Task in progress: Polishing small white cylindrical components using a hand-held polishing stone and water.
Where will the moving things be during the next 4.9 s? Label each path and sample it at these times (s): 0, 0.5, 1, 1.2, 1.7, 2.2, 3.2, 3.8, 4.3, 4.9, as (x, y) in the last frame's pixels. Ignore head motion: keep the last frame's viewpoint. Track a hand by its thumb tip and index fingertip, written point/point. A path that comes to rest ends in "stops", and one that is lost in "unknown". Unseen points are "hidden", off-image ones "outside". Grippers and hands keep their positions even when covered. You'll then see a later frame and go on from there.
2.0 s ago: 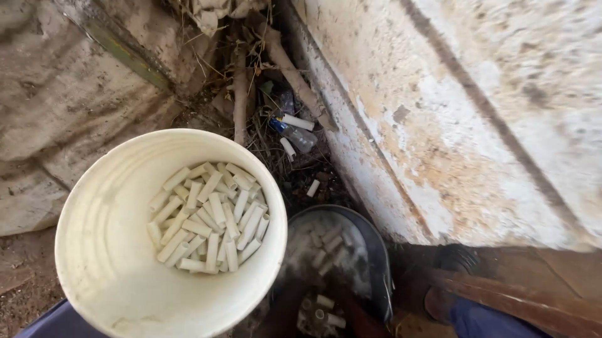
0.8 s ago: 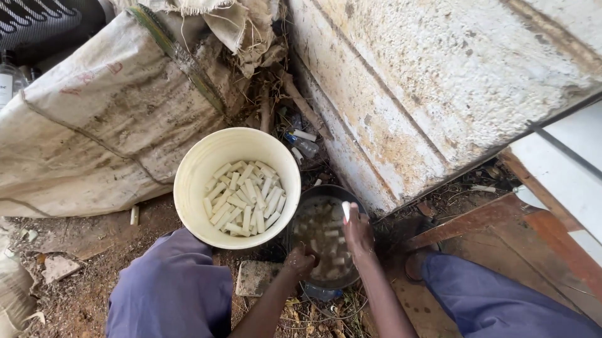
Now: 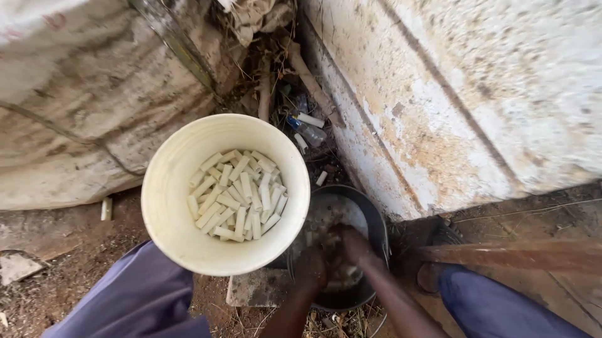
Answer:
small white tube: hidden hidden (389, 238) (398, 216) (395, 176) (391, 181) (399, 180) (398, 182) (403, 177) (391, 200)
dark reddish-brown polishing stone: (320, 252) (336, 247) (357, 240) (374, 236) (368, 182) (361, 181) (364, 179) (361, 173) (367, 174) (375, 182)
left hand: (332, 260)/(325, 256) (326, 244)/(324, 236) (369, 236)/(370, 237) (371, 221)/(374, 221) (360, 182)/(371, 181) (355, 185)/(364, 184) (366, 171)/(360, 171) (349, 171)/(357, 164) (363, 165)/(368, 169) (374, 170)/(384, 160)
right hand: (337, 234)/(331, 229) (334, 259)/(337, 254) (382, 246)/(383, 234) (386, 217)/(395, 206) (381, 181)/(376, 184) (379, 182)/(378, 186) (389, 176)/(391, 168) (394, 176)/(389, 179) (392, 180)/(392, 176) (384, 189)/(383, 188)

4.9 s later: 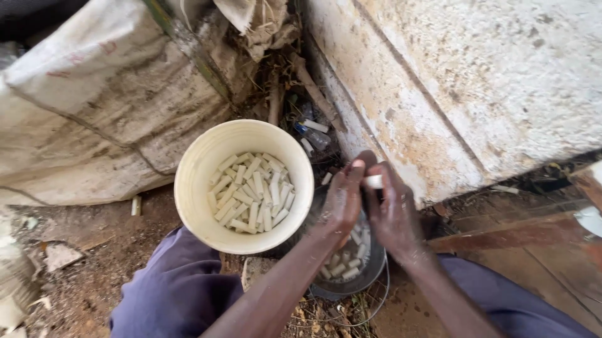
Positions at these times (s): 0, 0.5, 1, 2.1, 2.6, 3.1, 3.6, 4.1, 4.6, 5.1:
small white tube: (373, 182) (385, 161) (377, 179) (382, 168) (384, 164) (365, 176) (384, 166) (372, 175) (366, 178) (382, 166)
left hand: (358, 158)/(369, 151) (362, 151)/(354, 155) (359, 161)/(368, 169) (353, 152)/(355, 154) (345, 160)/(353, 157) (344, 157)/(348, 160) (336, 171)/(343, 173) (346, 155)/(344, 157) (341, 164)/(356, 170) (341, 163)/(345, 162)
right hand: (367, 173)/(366, 173) (395, 154)/(382, 152) (363, 176)/(364, 171) (373, 170)/(378, 170) (384, 163)/(379, 168) (370, 169)/(367, 176) (382, 161)/(387, 163) (379, 172)/(373, 182) (367, 174)/(365, 173) (399, 156)/(380, 164)

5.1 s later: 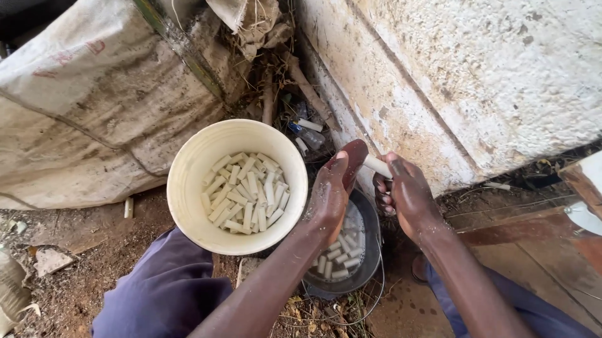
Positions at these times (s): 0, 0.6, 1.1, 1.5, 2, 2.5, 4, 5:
small white tube: (378, 166) (374, 164) (373, 164) (373, 160) (381, 157) (378, 164) (368, 175) (387, 162)
left hand: (338, 163)/(341, 162) (346, 157)/(349, 158) (345, 156)/(346, 156) (342, 152)/(359, 150) (334, 156)/(344, 155) (347, 151)/(349, 151) (350, 160)/(354, 162) (341, 149)/(349, 155)
right hand: (395, 156)/(376, 164) (368, 173)/(360, 166) (378, 169)/(371, 170) (373, 177)/(377, 167) (385, 167)/(384, 163) (378, 171)/(380, 165) (379, 168)/(385, 172) (390, 161)/(381, 164)

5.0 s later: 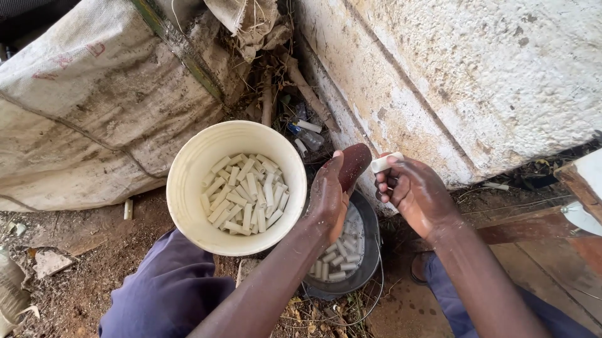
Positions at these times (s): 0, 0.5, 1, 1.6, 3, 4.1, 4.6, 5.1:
small white tube: (387, 162) (379, 159) (390, 156) (368, 173) (374, 166) (378, 159) (381, 162) (398, 161)
dark reddish-brown polishing stone: (352, 165) (355, 175) (357, 173) (345, 159) (350, 159) (349, 152) (357, 155) (364, 162)
left hand: (341, 149)/(349, 155) (339, 168)/(345, 169) (339, 168)/(352, 169) (332, 152)/(345, 158) (342, 154)/(331, 159) (342, 160)/(344, 157) (347, 176)/(354, 157) (355, 163)/(355, 161)
right hand: (390, 161)/(380, 165) (368, 167)/(368, 167) (382, 156)/(384, 154) (370, 175)/(368, 176) (385, 161)/(370, 175) (385, 158)/(373, 160) (380, 162)/(379, 163) (393, 160)/(390, 159)

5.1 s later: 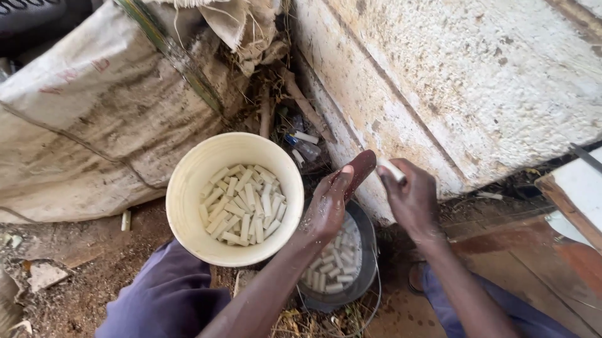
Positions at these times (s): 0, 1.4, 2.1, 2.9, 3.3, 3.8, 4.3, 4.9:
small white tube: (390, 170) (374, 183) (381, 171) (382, 175) (372, 185) (384, 169) (380, 179) (372, 184)
left hand: (349, 172)/(349, 170) (355, 179)/(369, 168) (354, 169)/(347, 166) (351, 183)/(359, 183) (346, 176)/(354, 170) (349, 168)/(345, 164) (353, 174)/(350, 167) (352, 180)/(351, 174)
right hand: (386, 169)/(383, 168) (367, 187)/(366, 179) (378, 173)/(382, 166) (375, 176)/(372, 174) (367, 182)/(364, 182) (390, 169)/(379, 164) (378, 185)/(373, 182) (371, 181)/(366, 191)

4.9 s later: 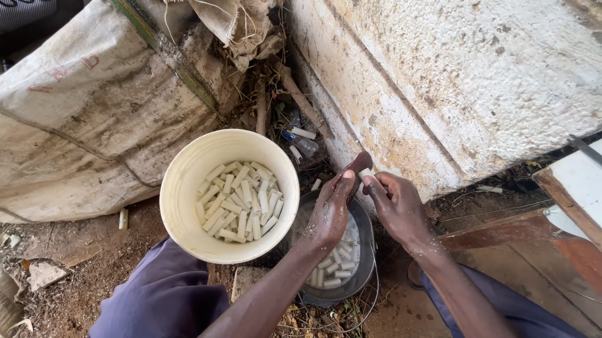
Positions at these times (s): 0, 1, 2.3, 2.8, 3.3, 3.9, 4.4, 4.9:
small white tube: (370, 179) (378, 175) (376, 169) (377, 164) (384, 172) (364, 174) (388, 171) (356, 185)
left hand: (348, 176)/(348, 169) (350, 169)/(346, 170) (343, 166)/(345, 165) (338, 172)/(349, 170) (344, 156)/(340, 159) (352, 174)/(355, 180) (359, 176)/(354, 178) (337, 181)/(341, 173)
right hand: (369, 177)/(364, 187) (386, 171)/(368, 181) (369, 176)/(364, 178) (375, 176)/(376, 182) (396, 167)/(373, 187) (367, 183)/(373, 190) (399, 165)/(384, 190) (363, 184)/(359, 196)

